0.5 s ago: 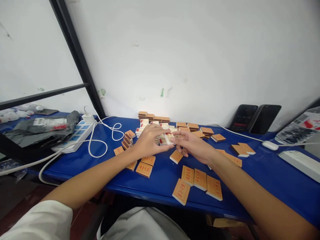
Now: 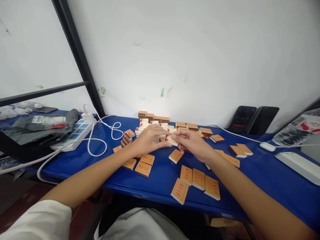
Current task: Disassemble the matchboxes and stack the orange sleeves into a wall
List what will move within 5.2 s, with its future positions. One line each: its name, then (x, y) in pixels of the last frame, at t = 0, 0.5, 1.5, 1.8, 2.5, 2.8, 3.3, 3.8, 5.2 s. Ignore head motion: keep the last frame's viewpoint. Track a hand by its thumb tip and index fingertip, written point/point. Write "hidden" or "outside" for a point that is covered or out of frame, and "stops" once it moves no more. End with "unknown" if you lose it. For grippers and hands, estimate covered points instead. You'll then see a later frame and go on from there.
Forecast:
orange matchbox: (175, 156) (175, 156) (194, 129) (214, 126) hidden hidden hidden hidden hidden
small bunch of orange sleeves: (206, 131) (206, 131) (206, 131) (206, 131) (208, 131) (201, 117) (148, 110) (154, 109) (158, 117)
left hand: (172, 146)/(174, 136) (164, 134)/(163, 128) (158, 129)/(158, 126) (157, 130)/(157, 126) (151, 123)/(153, 121) (145, 112)/(145, 108) (140, 114)/(138, 113) (142, 116)/(137, 115) (142, 117)/(137, 119)
right hand: (169, 135)/(171, 139) (184, 126)/(185, 129) (197, 137)/(191, 129) (215, 129)/(214, 125) (203, 136)/(203, 133) (195, 123)/(197, 122) (148, 116)/(149, 111) (151, 114)/(156, 113) (157, 120)/(160, 115)

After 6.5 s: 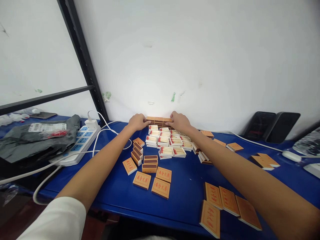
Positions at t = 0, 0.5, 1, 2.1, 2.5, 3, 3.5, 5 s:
pair of orange sleeves: hidden (212, 155) (212, 155) (212, 155) (212, 155) (212, 155) (200, 126) (176, 122)
left hand: (151, 122)/(146, 125) (149, 120)/(144, 122) (149, 118)/(144, 119) (146, 118)/(143, 120) (146, 118)/(143, 120) (147, 118)/(143, 120) (148, 119)/(144, 120) (149, 122)/(145, 125)
right hand: (167, 124)/(171, 118) (174, 122)/(178, 122) (149, 172)/(148, 157) (151, 137)/(150, 137) (200, 138)/(197, 136) (216, 162)/(211, 152) (197, 135)/(197, 128) (184, 124)/(187, 124)

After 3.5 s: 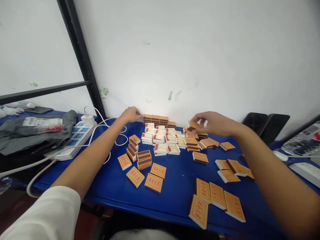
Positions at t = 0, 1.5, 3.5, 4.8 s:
pair of orange sleeves: (194, 125) (171, 120) stops
small stack of orange sleeves: (192, 142) (192, 142) (188, 118) (182, 126)
right hand: (191, 133)/(192, 127) (179, 122)/(182, 122) (183, 122)/(191, 120) (181, 129)/(182, 125)

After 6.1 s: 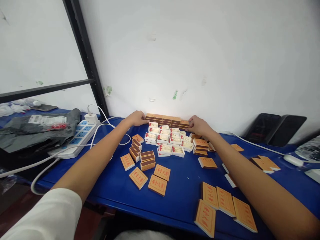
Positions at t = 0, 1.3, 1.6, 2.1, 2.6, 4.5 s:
small stack of orange sleeves: hidden (197, 136) (197, 136) (197, 136) (197, 138) (212, 127)
right hand: (186, 130)/(188, 123) (198, 139)/(195, 134) (199, 139)/(195, 132) (197, 140)/(198, 134) (196, 142)/(197, 136) (211, 133)/(216, 127)

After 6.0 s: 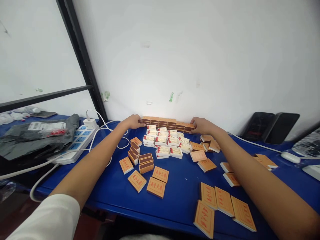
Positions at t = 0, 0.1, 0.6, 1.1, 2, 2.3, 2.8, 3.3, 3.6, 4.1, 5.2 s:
pair of orange sleeves: (197, 146) (197, 146) (197, 146) (197, 146) (195, 146) (196, 146) (194, 141) (194, 136) (185, 120) (188, 118) (189, 122)
right hand: (191, 133)/(191, 126) (190, 133)/(191, 126) (187, 130)/(191, 126) (187, 129)/(190, 123) (204, 150)/(194, 142) (203, 153)/(196, 142) (199, 150)/(198, 142) (197, 143)/(199, 137) (185, 125)/(185, 122) (186, 122)/(186, 117) (211, 140)/(213, 136)

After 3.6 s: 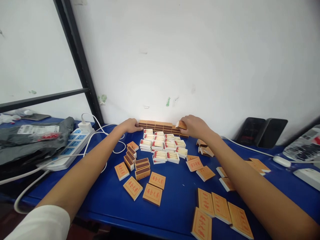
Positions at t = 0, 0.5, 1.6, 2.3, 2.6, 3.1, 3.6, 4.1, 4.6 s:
orange sleeves: hidden hidden (211, 149) (206, 149) (205, 143) (202, 152) (200, 149) (198, 146) (196, 131)
right hand: (182, 130)/(182, 127) (183, 127)/(183, 121) (207, 145)/(209, 140) (204, 151)/(206, 151) (197, 145)/(209, 149) (199, 156)/(203, 151) (197, 151)/(199, 148) (196, 151)/(199, 148) (195, 138)/(195, 134)

